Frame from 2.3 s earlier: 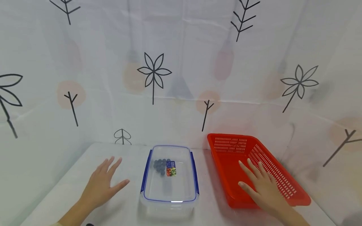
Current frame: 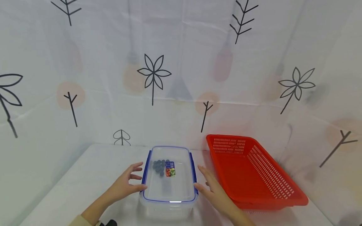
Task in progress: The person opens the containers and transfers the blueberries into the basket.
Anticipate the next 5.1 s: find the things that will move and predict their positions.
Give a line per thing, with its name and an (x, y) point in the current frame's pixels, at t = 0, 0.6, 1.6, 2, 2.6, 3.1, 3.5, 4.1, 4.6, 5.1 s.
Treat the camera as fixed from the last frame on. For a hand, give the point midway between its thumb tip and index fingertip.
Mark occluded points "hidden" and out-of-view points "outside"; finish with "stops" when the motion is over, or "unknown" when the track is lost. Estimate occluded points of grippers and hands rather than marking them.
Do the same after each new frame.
left hand: (150, 174) (150, 174) (148, 174) (148, 174) (144, 181) (149, 177) (153, 179) (154, 181) (153, 181) (152, 185)
right hand: (201, 174) (195, 180) (195, 180) (196, 180) (196, 180) (196, 178) (198, 176) (200, 177) (201, 184) (200, 178)

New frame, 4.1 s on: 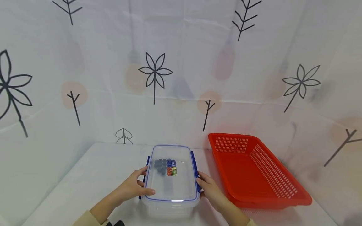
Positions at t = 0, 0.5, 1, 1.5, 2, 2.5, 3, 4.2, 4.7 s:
clear plastic lid with blue rim: (171, 172) (171, 172) (171, 172) (171, 172) (171, 172) (171, 167) (171, 165) (154, 160) (143, 159)
left hand: (155, 180) (155, 180) (153, 184) (154, 189) (154, 189) (155, 185) (154, 181) (134, 177) (120, 177)
right hand: (202, 176) (203, 183) (202, 177) (198, 186) (198, 186) (199, 182) (198, 180) (181, 176) (170, 176)

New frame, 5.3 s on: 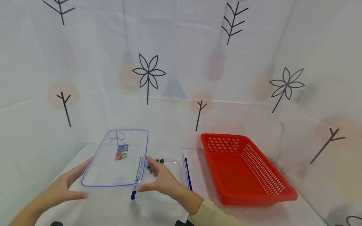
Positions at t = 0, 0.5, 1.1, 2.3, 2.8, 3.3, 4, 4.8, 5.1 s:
clear plastic lid with blue rim: (120, 157) (104, 158) (89, 164) (90, 180) stops
left hand: (94, 177) (75, 179) (58, 184) (61, 195) unknown
right hand: (147, 172) (131, 173) (111, 183) (109, 202) (108, 202) (108, 196) (117, 182) (145, 179) (154, 177)

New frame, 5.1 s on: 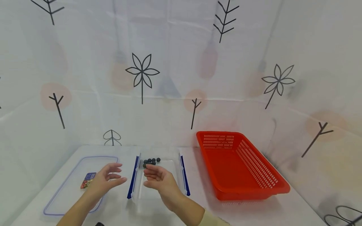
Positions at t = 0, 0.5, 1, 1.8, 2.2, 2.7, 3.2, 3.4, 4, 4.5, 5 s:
left hand: (128, 171) (140, 176) stops
right hand: (149, 175) (162, 169) (169, 162) (169, 152) (167, 148) (162, 150) (163, 157) (163, 160) (164, 161) (163, 167) (158, 162)

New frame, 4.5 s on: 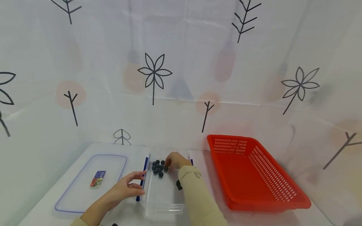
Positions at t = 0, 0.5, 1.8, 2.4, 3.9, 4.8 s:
blueberry: (166, 168) (162, 163) (173, 151) (199, 147) (238, 157) (236, 175)
right hand: (172, 170) (167, 165) (178, 153) (204, 148) (244, 159) (241, 156)

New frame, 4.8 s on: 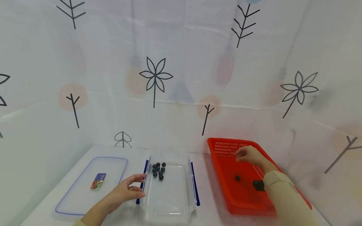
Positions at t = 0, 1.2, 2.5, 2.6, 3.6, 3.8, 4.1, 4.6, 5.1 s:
blueberry: (163, 164) (163, 164) (163, 164) (163, 164) (163, 164) (163, 164) (163, 164) (163, 164) (163, 172)
right hand: (241, 159) (212, 152) (182, 160) (180, 161) (166, 159) (164, 159) (166, 161) (169, 168) (169, 172)

